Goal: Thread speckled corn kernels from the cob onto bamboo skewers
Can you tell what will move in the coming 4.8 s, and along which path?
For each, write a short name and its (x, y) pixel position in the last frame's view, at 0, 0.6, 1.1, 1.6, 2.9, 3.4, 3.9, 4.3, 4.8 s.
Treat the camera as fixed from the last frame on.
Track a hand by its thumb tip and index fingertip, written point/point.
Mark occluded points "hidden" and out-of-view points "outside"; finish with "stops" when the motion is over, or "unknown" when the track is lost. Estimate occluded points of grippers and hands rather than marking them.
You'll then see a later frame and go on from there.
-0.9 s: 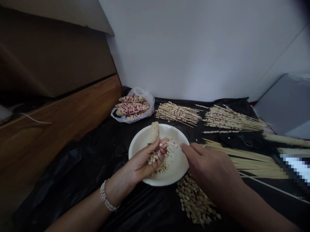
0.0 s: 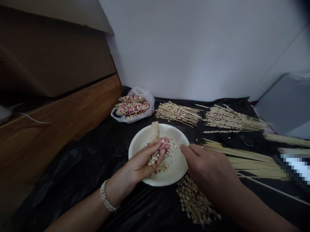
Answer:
bamboo skewer with corn kernels: (175, 146) (173, 147) (173, 147) (172, 148) (177, 147) (178, 146) (173, 143) (162, 154) (174, 144)
handful of speckled corn kernels: (155, 158) (154, 158) (155, 158) (155, 159) (148, 151) (151, 155) (157, 159) (161, 162) (157, 158)
left hand: (162, 145)/(163, 139) (163, 144)/(164, 139) (163, 144)/(164, 142) (166, 146)/(165, 144) (153, 137)/(154, 132) (158, 140)/(159, 136) (160, 141)/(169, 141) (156, 138)/(175, 143) (154, 138)/(171, 142)
right hand: (194, 158)/(187, 162) (189, 159)/(180, 158) (189, 159)/(180, 158) (186, 161)/(178, 162) (203, 165)/(192, 167) (202, 159)/(194, 161) (188, 158)/(176, 145) (180, 162)/(169, 158) (183, 148)/(181, 150)

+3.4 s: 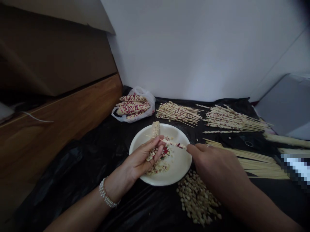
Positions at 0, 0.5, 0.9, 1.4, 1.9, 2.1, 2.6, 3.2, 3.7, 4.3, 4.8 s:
bamboo skewer with corn kernels: (179, 146) (173, 143) (162, 153) (175, 144) (159, 172) (166, 156) (175, 139) (174, 143) stops
handful of speckled corn kernels: (152, 155) (158, 159) (162, 162) (158, 157) (161, 162) (162, 161) (160, 154) (157, 154) stops
left hand: (158, 139)/(159, 136) (161, 140)/(170, 141) (157, 138)/(175, 143) (155, 138)/(171, 142) (161, 144)/(177, 146) (164, 147)/(172, 145) (164, 147)/(168, 142) (162, 144)/(163, 139) stops
right hand: (202, 159)/(195, 161) (189, 157)/(177, 145) (181, 162)/(170, 158) (184, 148)/(182, 150) (170, 168)/(164, 165) (174, 157)/(170, 153) (184, 150)/(180, 148) (189, 152)/(180, 144) (190, 152)/(180, 146) (190, 154)/(180, 148) (189, 155)/(181, 150)

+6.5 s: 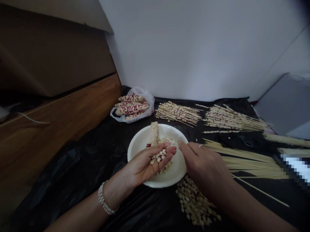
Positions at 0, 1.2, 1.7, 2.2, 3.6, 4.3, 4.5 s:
bamboo skewer with corn kernels: (174, 142) (173, 145) (172, 145) (172, 145) (167, 149) (166, 146) (165, 148)
handful of speckled corn kernels: (159, 156) (155, 155) (155, 156) (154, 155) (153, 159) (152, 156) (154, 156)
left hand: (164, 149)/(168, 145) (161, 143)/(164, 139) (162, 143)/(163, 139) (161, 143)/(162, 139) (161, 148)/(162, 144) (157, 151)/(162, 142) (158, 147)/(162, 143)
right hand: (188, 155)/(179, 149) (185, 154)/(178, 146) (185, 154)/(177, 146) (185, 154)/(177, 145) (179, 161)/(170, 149) (178, 157)/(171, 147) (178, 157)/(170, 148)

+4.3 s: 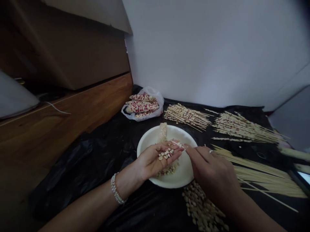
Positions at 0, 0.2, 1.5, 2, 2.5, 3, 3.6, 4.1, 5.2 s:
left hand: (171, 150)/(176, 142) (172, 146)/(175, 143) (173, 145)/(176, 140) (173, 144)/(175, 140) (173, 145)/(173, 140) (175, 146)/(175, 141) (173, 141)/(178, 142) (175, 152)/(178, 143) (174, 144)/(175, 139)
right hand: (193, 157)/(186, 147) (194, 158)/(186, 147) (198, 157)/(188, 149) (200, 156)/(190, 147) (201, 156)/(191, 147) (199, 158)/(190, 147) (196, 158)/(189, 148) (198, 157)/(190, 148) (199, 157)/(191, 149)

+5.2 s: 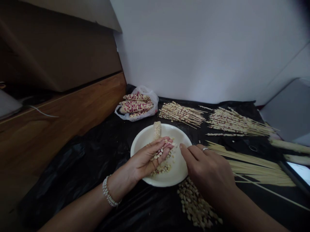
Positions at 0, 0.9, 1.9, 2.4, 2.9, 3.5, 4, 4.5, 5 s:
bamboo skewer with corn kernels: (176, 146) (175, 147) (184, 143) (183, 146) (169, 146) (162, 162) (178, 142) (175, 146) (176, 145)
handful of speckled corn kernels: (158, 153) (161, 157) (149, 145) (155, 150) (160, 157) (162, 159) (162, 155) (159, 155) (158, 154)
left hand: (165, 144)/(166, 138) (168, 145)/(169, 141) (151, 133)/(153, 127) (157, 139)/(160, 133) (164, 144)/(168, 140) (161, 141)/(178, 146) (167, 150)/(169, 142) (165, 148)/(166, 140) (165, 147)/(165, 140)
right hand: (189, 155)/(181, 147) (184, 157)/(177, 146) (205, 158)/(205, 168) (203, 155)/(201, 162) (183, 159)/(175, 144) (174, 165)/(169, 165) (186, 150)/(182, 146) (187, 155)/(181, 150) (189, 154)/(182, 148)

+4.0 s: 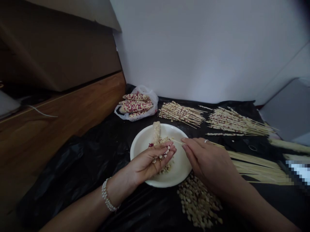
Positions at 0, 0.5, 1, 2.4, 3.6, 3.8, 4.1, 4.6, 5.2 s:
bamboo skewer with corn kernels: (178, 142) (175, 146) (176, 145) (176, 146) (173, 149) (179, 144) (179, 146) (177, 147) (177, 148)
left hand: (167, 150)/(169, 142) (165, 148)/(166, 140) (165, 147)/(165, 140) (164, 145)/(163, 139) (170, 150)/(171, 144) (167, 149)/(171, 143) (167, 151)/(171, 145) (165, 146)/(167, 139) (165, 144)/(168, 141)
right hand: (186, 150)/(182, 146) (188, 155)/(181, 150) (189, 154)/(182, 148) (188, 157)/(182, 151) (186, 159)/(178, 153) (192, 154)/(185, 148) (190, 155)/(184, 151) (189, 156)/(182, 153) (189, 158)/(183, 155)

